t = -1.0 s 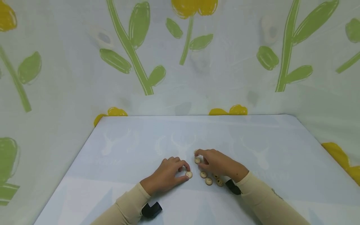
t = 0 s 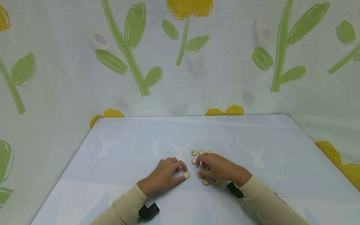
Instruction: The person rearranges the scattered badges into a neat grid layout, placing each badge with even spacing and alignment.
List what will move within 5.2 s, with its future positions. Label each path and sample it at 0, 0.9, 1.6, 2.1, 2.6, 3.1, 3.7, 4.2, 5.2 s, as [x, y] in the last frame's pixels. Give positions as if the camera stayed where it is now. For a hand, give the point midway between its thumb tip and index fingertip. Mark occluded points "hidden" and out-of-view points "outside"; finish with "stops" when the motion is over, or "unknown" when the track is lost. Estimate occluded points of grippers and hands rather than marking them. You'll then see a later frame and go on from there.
round wooden badge: [200, 175] [200, 174] [200, 173] [200, 170] [201, 168] stops

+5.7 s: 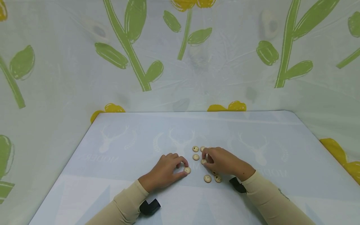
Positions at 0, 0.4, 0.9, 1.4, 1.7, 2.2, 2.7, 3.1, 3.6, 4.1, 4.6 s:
right hand: [202, 164] [202, 162] [203, 160] [202, 160] [203, 160] [205, 165] [209, 169] [211, 171] stops

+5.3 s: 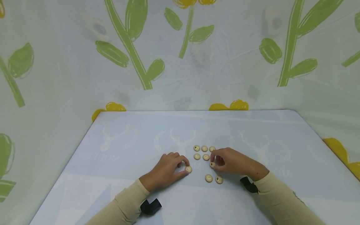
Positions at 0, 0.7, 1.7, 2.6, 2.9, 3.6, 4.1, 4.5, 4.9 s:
round wooden badge with dark mark: [213, 164] [212, 163] [211, 162] [211, 162] [211, 162] [213, 160] stops
right hand: [211, 167] [211, 166] [210, 165] [210, 165] [210, 165] [212, 163] stops

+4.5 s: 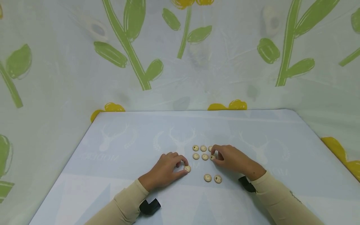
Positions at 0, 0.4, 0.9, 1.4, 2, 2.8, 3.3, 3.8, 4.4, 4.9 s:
round wooden badge: [208, 178] [208, 178] [208, 178] [208, 178] [208, 178] [208, 178] [208, 178] [208, 177] [208, 174] [210, 171]
right hand: [211, 159] [210, 161] [209, 168] [210, 173] [209, 172] [209, 174] [208, 177] [207, 180] [207, 176] [209, 174]

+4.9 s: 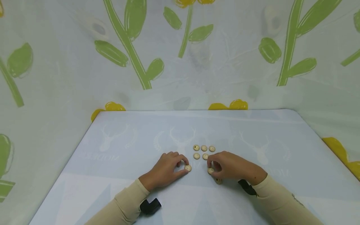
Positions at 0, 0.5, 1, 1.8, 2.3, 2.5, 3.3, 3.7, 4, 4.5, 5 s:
right hand: [209, 174] [210, 173] [210, 171] [209, 170] [208, 170] [208, 170] [209, 169] [211, 169] [212, 168] [213, 168] [216, 177]

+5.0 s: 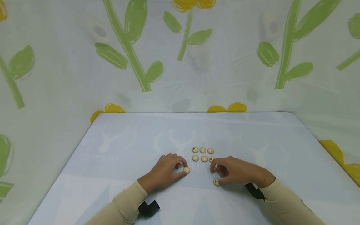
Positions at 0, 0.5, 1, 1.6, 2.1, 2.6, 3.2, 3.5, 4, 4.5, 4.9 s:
round wooden badge with dark mark: [217, 182] [217, 182] [217, 182] [216, 181] [214, 179] [211, 177] [210, 177] stops

